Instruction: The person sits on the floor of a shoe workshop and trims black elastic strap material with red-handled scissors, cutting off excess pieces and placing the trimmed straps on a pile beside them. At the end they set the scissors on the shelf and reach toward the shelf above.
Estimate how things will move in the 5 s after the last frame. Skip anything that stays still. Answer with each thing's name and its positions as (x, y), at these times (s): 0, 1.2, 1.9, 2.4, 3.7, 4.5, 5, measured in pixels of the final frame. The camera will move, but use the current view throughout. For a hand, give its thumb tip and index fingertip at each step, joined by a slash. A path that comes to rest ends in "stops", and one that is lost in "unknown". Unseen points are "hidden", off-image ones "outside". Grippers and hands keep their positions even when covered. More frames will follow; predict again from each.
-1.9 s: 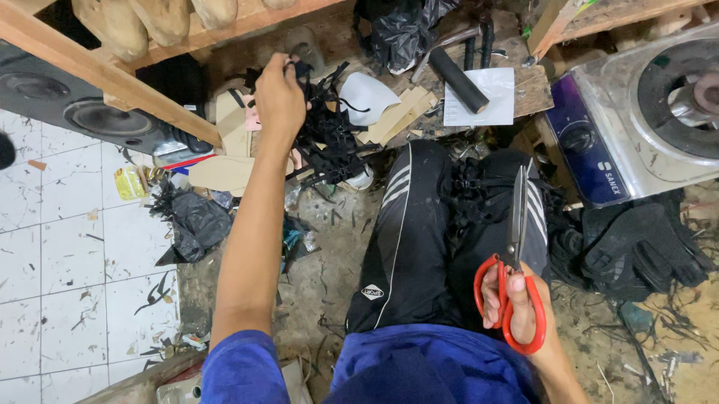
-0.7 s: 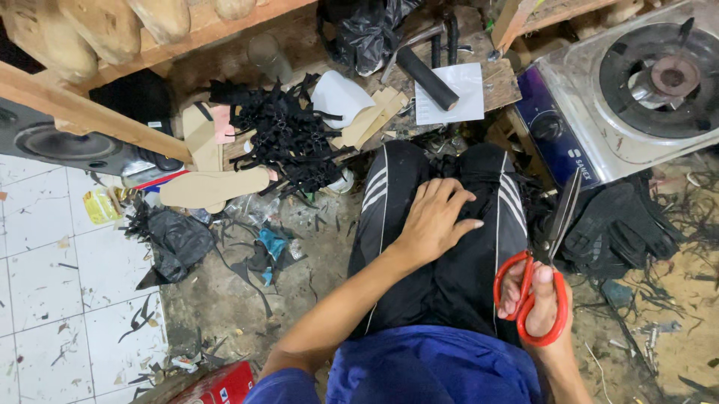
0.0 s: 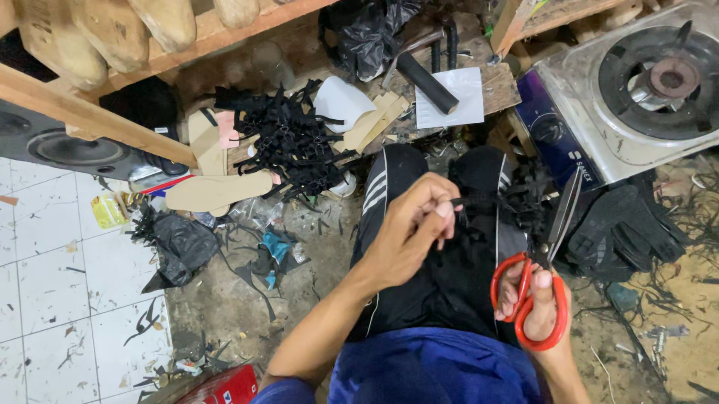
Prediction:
red-handled scissors: (540, 260) (413, 243) (507, 236) (526, 250) (418, 248) (419, 259) (423, 260)
tangled chain of black buckled straps: (508, 204) (481, 188) (473, 198) (492, 192) stops
black strap piece: hidden (381, 211) (447, 208) (425, 207) (361, 217) (366, 217) (371, 217)
left hand: (447, 205)/(452, 205) (361, 187)/(373, 186) (458, 188)/(459, 172) (433, 189)/(421, 189) (346, 185)/(362, 201) (354, 189)/(355, 202) (359, 192)/(361, 203)
right hand: (547, 273)/(509, 276) (427, 250)/(414, 276) (520, 251)/(484, 261) (537, 265)/(498, 271) (419, 259)/(413, 275) (421, 268)/(417, 284) (429, 269)/(423, 287)

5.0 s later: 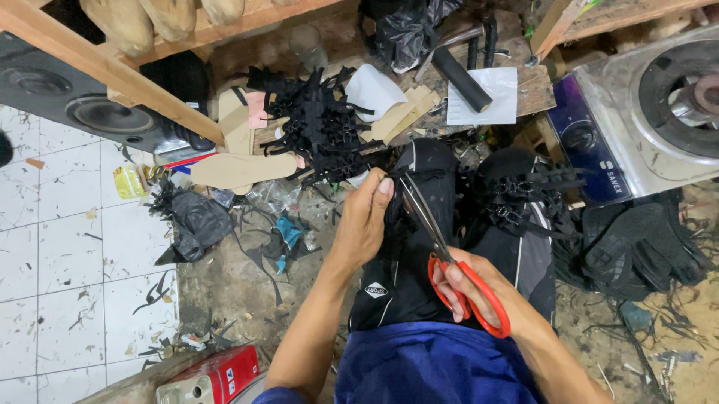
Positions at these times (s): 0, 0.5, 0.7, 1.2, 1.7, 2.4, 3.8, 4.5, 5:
red-handled scissors: (444, 255) (447, 249) (447, 249) (456, 272) (455, 259) (461, 264) (451, 251) (516, 211) (558, 216)
black strap piece: (395, 208) (407, 207) (414, 207) (407, 207) (416, 213) (414, 208) (430, 222) (455, 220) (351, 183)
left hand: (386, 181)/(386, 193) (405, 190)/(408, 207) (412, 189)/(412, 205) (400, 184)/(404, 197) (421, 202)/(407, 206) (411, 186)/(409, 188) (425, 198)/(419, 204) (439, 212)/(444, 228) (321, 136)/(340, 150)
right hand: (449, 264)/(440, 282) (453, 260)/(439, 274) (462, 269)/(437, 274) (485, 280)/(448, 304) (474, 261)/(450, 290) (472, 274)/(454, 293) (463, 257)/(443, 276) (458, 236)/(482, 216) (497, 226)/(514, 210)

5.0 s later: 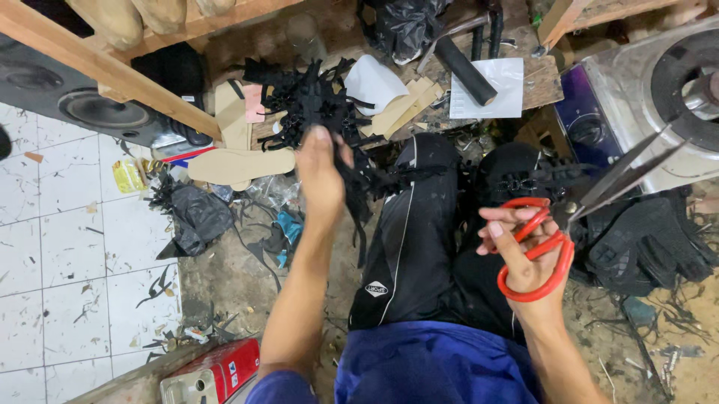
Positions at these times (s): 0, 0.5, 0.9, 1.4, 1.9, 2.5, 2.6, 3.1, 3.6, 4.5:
red-handled scissors: (564, 214) (600, 242) (600, 247) (460, 271) (429, 245) (466, 250) (464, 259) (469, 253) (520, 236) (566, 253)
tangled chain of black buckled straps: (526, 185) (526, 185) (526, 185) (522, 201) (512, 202) stops
heap of black straps: (315, 103) (315, 103) (315, 103) (315, 103) (315, 103) (315, 103) (315, 103) (315, 103) (315, 103) (287, 90)
black strap piece: (351, 180) (273, 99) hidden hidden hidden hidden hidden hidden hidden hidden
black strap piece: (399, 177) (399, 177) (407, 177) (381, 194) (340, 219) (366, 210) (367, 206) (393, 226) (282, 134) hidden
left hand: (319, 131)/(340, 145) (259, 84)/(236, 75) (414, 190)/(409, 159) (393, 200)/(390, 182) (351, 227)/(348, 205) (377, 209)/(378, 202) (376, 200)/(373, 194) (394, 225)/(390, 211) (297, 121)/(283, 117) (342, 130)/(331, 97)
right hand: (500, 224)/(518, 208) (533, 250)/(548, 239) (540, 255)/(554, 246) (469, 278)/(446, 293) (439, 264)/(419, 266) (484, 270)/(454, 276) (495, 286)/(448, 284) (519, 265)/(444, 287) (553, 253)/(493, 268) (581, 267)/(529, 275)

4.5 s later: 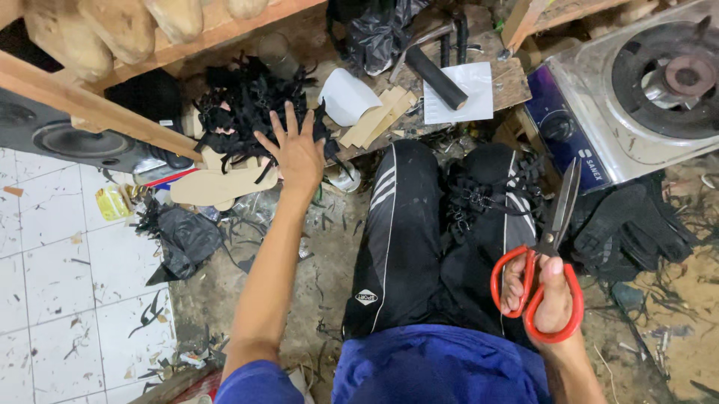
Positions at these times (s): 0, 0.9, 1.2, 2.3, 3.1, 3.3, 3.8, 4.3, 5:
red-handled scissors: (547, 247) (560, 253) (512, 252) (525, 229) (660, 253) (702, 260) (477, 262) (417, 256) (444, 256)
tangled chain of black buckled straps: (483, 196) (506, 186) (461, 170) (439, 238) (626, 196) (575, 213) (504, 217) (486, 214) (498, 213)
black strap piece: hidden hidden hidden (395, 278) (361, 284) (393, 240) (393, 234) (365, 248) (376, 246)
left hand: (322, 142)/(309, 110) (435, 167)/(449, 167) (367, 170)/(376, 157) (387, 264)/(390, 256) (357, 253)/(355, 233) (395, 219)/(393, 200) (395, 213)/(393, 213) (368, 230)/(367, 230) (376, 226)/(368, 211)
right hand: (561, 260)/(514, 271) (565, 268)/(521, 274) (511, 270)/(488, 273) (483, 245)/(498, 213) (638, 227)/(662, 203) (625, 223)/(650, 210) (479, 284)/(461, 280) (429, 273)/(406, 279) (451, 274)/(435, 275)

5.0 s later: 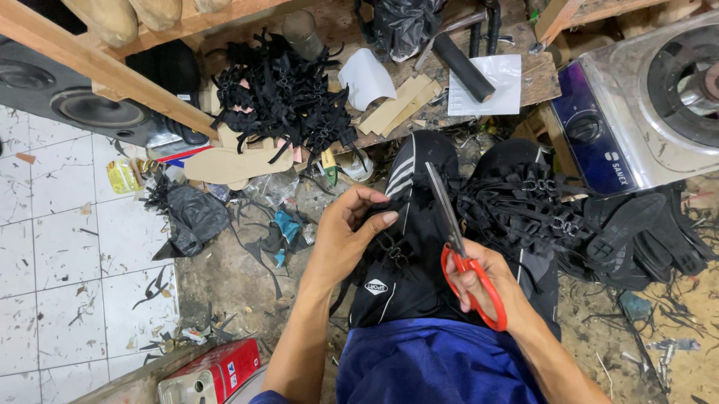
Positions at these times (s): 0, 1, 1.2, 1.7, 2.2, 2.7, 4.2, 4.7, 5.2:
red-handled scissors: (458, 250) (464, 246) (467, 249) (481, 258) (459, 279) (457, 267) (462, 273) (459, 263) (465, 260)
black strap piece: (390, 236) (418, 231) (418, 230) (414, 218) (404, 205) (409, 208) (411, 211) (406, 205) (404, 208)
left hand: (392, 215)/(384, 200) (420, 225)/(411, 210) (427, 224)/(416, 205) (419, 211)/(411, 194) (412, 197)/(400, 181) (416, 200)/(399, 189) (423, 202)/(409, 190) (419, 208)/(408, 202) (415, 211)/(410, 206)
right hand: (466, 269)/(447, 270) (462, 277)/(457, 260) (457, 270)/(462, 276) (498, 289)/(468, 283) (469, 314)/(458, 305) (459, 292)/(450, 287) (486, 292)/(457, 304) (493, 271)/(448, 298) (514, 250)/(464, 303)

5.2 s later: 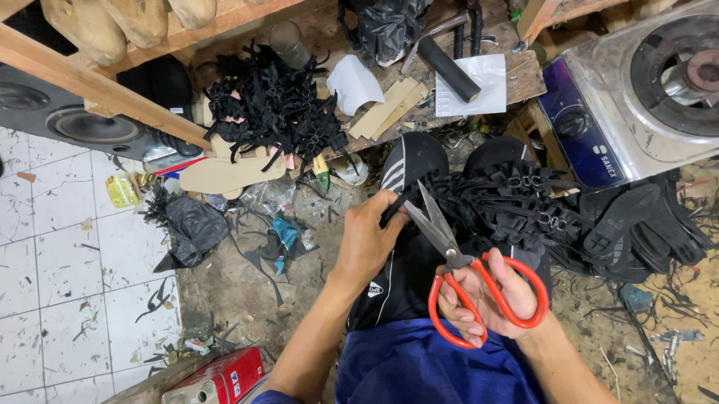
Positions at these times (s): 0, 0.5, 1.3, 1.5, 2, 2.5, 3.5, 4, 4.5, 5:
red-handled scissors: (457, 259) (448, 243) (516, 231) (516, 236) (548, 234) (568, 234) (442, 278) (447, 253) (449, 267) (443, 257)
tangled chain of black buckled straps: (508, 205) (508, 205) (508, 205) (508, 205) (508, 205) (508, 205) (487, 208) (488, 211) stops
black strap piece: (395, 210) (418, 226) (398, 220) (341, 167) (262, 104) hidden hidden hidden hidden hidden
left hand: (407, 213)/(401, 208) (425, 230)/(417, 224) (408, 205)/(396, 200) (339, 140)/(329, 132) (269, 98)/(241, 82) (350, 181)/(346, 168) (385, 201)/(383, 200) (404, 211)/(405, 196) (396, 197)/(394, 188) (411, 210)/(401, 204)
right hand: (505, 247)/(458, 302) (505, 240)/(431, 284) (566, 245)/(499, 270) (538, 246)/(493, 270) (552, 247)/(518, 263) (564, 244)/(535, 257) (445, 285)/(447, 308) (451, 264)/(440, 275) (453, 285)/(448, 294) (446, 284)/(439, 280)

